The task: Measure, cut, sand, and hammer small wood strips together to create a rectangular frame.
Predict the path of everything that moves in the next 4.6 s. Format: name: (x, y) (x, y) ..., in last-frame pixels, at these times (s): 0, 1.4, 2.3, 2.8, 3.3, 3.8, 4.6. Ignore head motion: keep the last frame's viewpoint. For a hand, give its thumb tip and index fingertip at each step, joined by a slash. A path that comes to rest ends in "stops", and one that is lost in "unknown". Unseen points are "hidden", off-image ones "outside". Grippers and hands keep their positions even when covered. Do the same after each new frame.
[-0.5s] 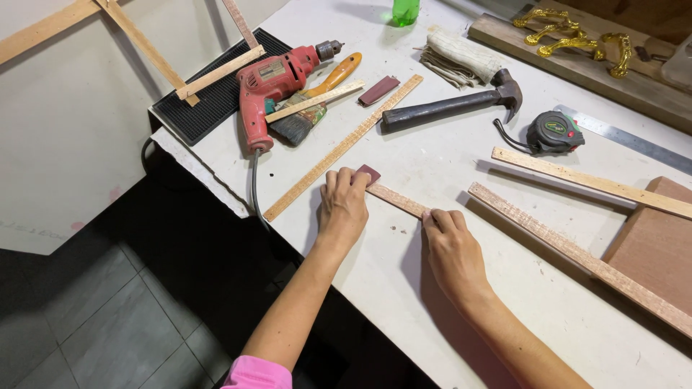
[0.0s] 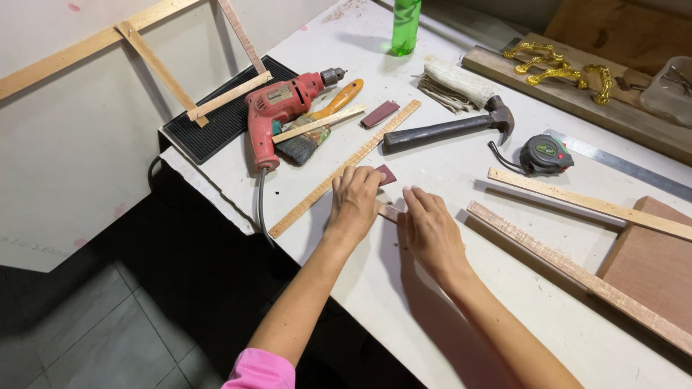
maroon sandpaper roll: (384, 175) (375, 160) stops
short flat wood strip: (390, 213) (397, 216) (323, 158) (327, 164) (302, 151) stops
left hand: (371, 188)/(381, 177) (376, 219)/(394, 208) (305, 168)/(308, 158) (313, 173)/(317, 165) (424, 197)/(434, 187) (551, 273)/(574, 267) (590, 292)/(619, 295)
right hand: (408, 215)/(408, 188) (407, 228)/(405, 209) (332, 159)/(315, 147) (340, 167)/(325, 153) (453, 214)/(450, 189) (598, 293)/(608, 271) (656, 341)/(661, 328)

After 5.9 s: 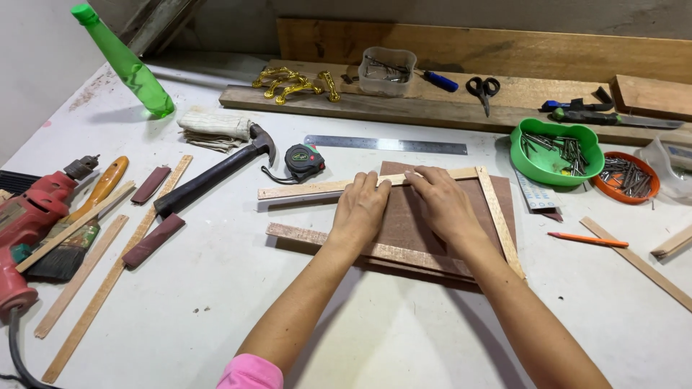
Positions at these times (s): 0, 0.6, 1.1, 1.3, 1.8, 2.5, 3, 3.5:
three-sided wood strip frame: (384, 180) (397, 180) (451, 193) (462, 196) stops
left hand: (373, 199)/(382, 185) (388, 186)/(399, 171) (442, 196)/(457, 186) (457, 201)/(469, 191) (429, 205)/(447, 192) (430, 248)/(433, 239) (440, 253)/(443, 241) (400, 198)/(414, 190)
right hand: (427, 193)/(409, 174) (439, 186)/(417, 168) (491, 205)/(480, 187) (509, 208)/(494, 191) (495, 212)/(485, 194) (454, 260)/(453, 243) (462, 260)/(461, 244) (446, 198)/(442, 187)

